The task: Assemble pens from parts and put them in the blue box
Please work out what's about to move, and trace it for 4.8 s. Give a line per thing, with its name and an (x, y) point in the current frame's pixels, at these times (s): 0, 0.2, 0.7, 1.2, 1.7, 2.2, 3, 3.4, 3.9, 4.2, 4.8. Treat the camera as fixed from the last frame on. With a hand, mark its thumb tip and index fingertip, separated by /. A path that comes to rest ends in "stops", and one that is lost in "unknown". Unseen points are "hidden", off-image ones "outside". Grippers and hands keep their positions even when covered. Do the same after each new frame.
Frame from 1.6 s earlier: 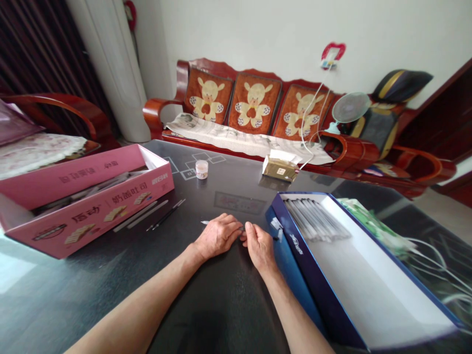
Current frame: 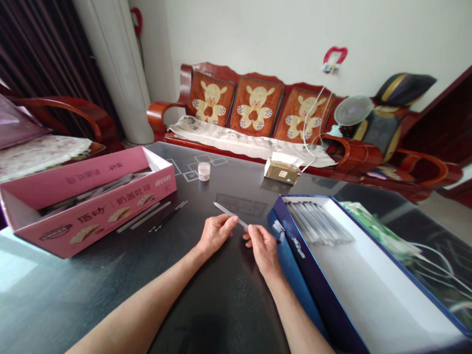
translucent grey pen: (232, 216) (230, 216) (222, 214) (224, 210) (228, 221) (229, 222) (230, 227) (228, 226) (226, 226) (226, 224) (298, 209)
clear pen cap: hidden hidden hidden (269, 230) (266, 227) (261, 214) (246, 221) (242, 224) (241, 224) (241, 225) hidden
left hand: (237, 218)/(237, 226) (235, 215)/(234, 207) (228, 214)/(229, 203) (228, 210)/(232, 206) (234, 222)/(241, 212) (236, 225)/(243, 214) (237, 228)/(242, 223) (236, 227)/(234, 233) (234, 227)/(232, 232) (236, 226)/(234, 226) (225, 217)/(232, 201)
right hand: (251, 226)/(246, 229) (240, 232)/(237, 240) (258, 233)/(268, 223) (273, 232)/(268, 224) (269, 226)/(266, 229) (260, 212)/(261, 208) (249, 222)/(249, 217) (246, 222)/(246, 219) (244, 222)/(245, 220) (244, 224)/(245, 223) (316, 222)/(315, 220)

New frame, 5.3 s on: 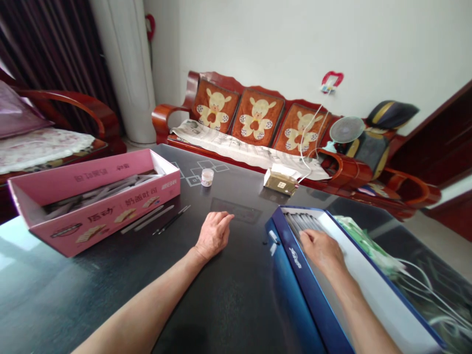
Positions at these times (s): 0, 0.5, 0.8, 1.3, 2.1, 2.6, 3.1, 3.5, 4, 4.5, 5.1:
translucent pen barrel: (143, 218) (143, 218) (143, 218) (143, 218) (143, 218) (149, 219) (169, 212) (201, 219) (238, 227) (230, 222) (227, 222)
translucent pen barrel: (154, 217) (154, 217) (154, 217) (157, 216) (228, 224) (198, 227) (168, 230) (197, 227) (235, 247) hidden hidden
thin black ink refill: (175, 219) (175, 219) (175, 219) (175, 219) (175, 219) (175, 219) (181, 216) (211, 228) (250, 244) (250, 243) (260, 228)
thin black ink refill: (170, 220) (170, 220) (170, 220) (170, 220) (170, 220) (170, 220) (177, 215) (206, 227) (241, 241) stops
left hand: (226, 224)/(234, 217) (227, 226)/(234, 220) (217, 216)/(218, 215) (160, 214)/(159, 214) (225, 226)/(227, 219) (162, 212)/(163, 213) (176, 211)/(167, 214) (202, 222)/(200, 221) (242, 228)/(239, 229) (236, 220)/(236, 215) (238, 222)/(242, 215)
right hand: (301, 232)/(300, 238) (249, 248)/(245, 246) (249, 246)/(246, 246) (250, 246)/(246, 248) (250, 246)/(245, 248) (251, 246)/(245, 248) (250, 246)/(245, 248) (251, 246)/(246, 248) (260, 246)/(256, 238) (249, 237)/(251, 244) (262, 224)/(262, 222)

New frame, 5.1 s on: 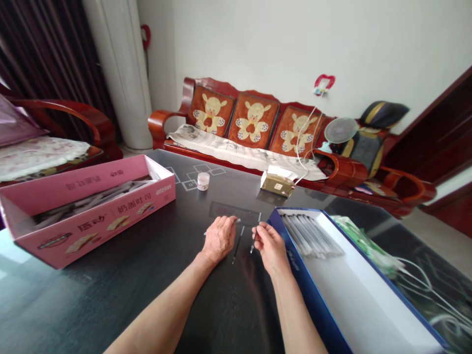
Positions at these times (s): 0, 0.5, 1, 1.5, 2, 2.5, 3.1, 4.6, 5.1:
translucent pen barrel: (223, 226) (230, 230) (228, 229) (230, 230) (228, 231) (229, 232) (230, 234) (233, 220) (225, 217)
thin black ink refill: (256, 232) (270, 230) (264, 228) hidden hidden hidden hidden hidden hidden
small pen end plug: hidden hidden hidden hidden (262, 243) (250, 232) (248, 234) hidden hidden
left hand: (234, 226)/(238, 219) (243, 233)/(245, 227) (242, 233)/(245, 226) (240, 230)/(245, 222) (241, 230)/(246, 223) (244, 234)/(247, 227) (244, 236)/(246, 230) (235, 219)/(234, 228) (225, 215)/(226, 209)
right hand: (258, 227)/(259, 225) (274, 229)/(292, 225) (274, 229)/(280, 224) (272, 232)/(268, 228) (264, 244)/(260, 243) (253, 232)/(254, 230) (250, 234)/(248, 233) (246, 229)/(239, 240) (258, 235)/(257, 236)

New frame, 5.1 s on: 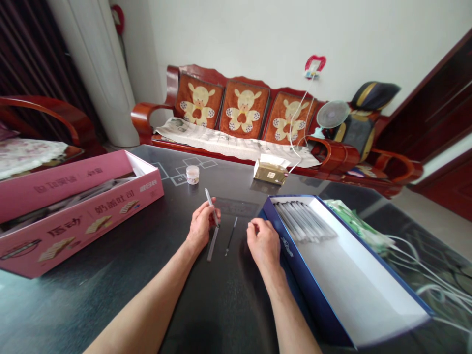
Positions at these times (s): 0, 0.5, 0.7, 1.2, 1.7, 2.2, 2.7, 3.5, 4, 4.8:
translucent pen barrel: (212, 208) (222, 212) (226, 214) (235, 224) (230, 225) (227, 223) (256, 217) (299, 221) hidden hidden
translucent pen barrel: (213, 242) (213, 242) (213, 242) (213, 242) (213, 242) (213, 242) (213, 242) (215, 241) (209, 223) (225, 208)
thin black ink refill: (232, 236) (232, 236) (232, 236) (232, 236) (232, 236) (232, 236) (232, 236) (232, 236) (232, 236) (246, 231)
clear pen cap: (262, 234) (260, 230) (252, 226) (254, 218) (244, 222) (243, 222) (277, 225) hidden hidden hidden
left hand: (215, 207)/(216, 200) (224, 212)/(226, 211) (229, 216)/(231, 209) (236, 228)/(241, 219) (236, 226)/(237, 225) (234, 226)/(235, 223) (232, 221)/(233, 205) (223, 223)/(216, 227) (215, 207)/(215, 205) (224, 218)/(229, 213)
right hand: (251, 224)/(249, 225) (263, 238)/(258, 231) (251, 228)/(249, 221) (259, 218)/(261, 216) (251, 220)/(252, 214) (248, 220)/(250, 216) (275, 225)/(269, 221) (306, 220)/(304, 218) (264, 228)/(258, 226) (245, 216)/(245, 218)

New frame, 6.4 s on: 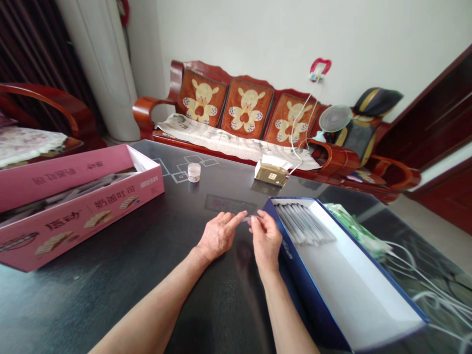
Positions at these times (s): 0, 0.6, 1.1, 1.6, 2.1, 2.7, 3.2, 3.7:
translucent pen barrel: (230, 222) (222, 222) stops
small pen end plug: hidden hidden (266, 239) (247, 235) (243, 225) (243, 226) (240, 226) hidden
left hand: (233, 226)/(245, 213) (232, 224)/(243, 213) (235, 226)/(243, 217) (236, 226)/(242, 217) (236, 228)/(241, 221) stops
right hand: (256, 217)/(257, 212) (274, 236)/(265, 234) (275, 245)/(266, 243) (250, 232)/(249, 230) (246, 229)/(248, 223) (248, 226)/(248, 222) (243, 227)/(242, 222) unknown

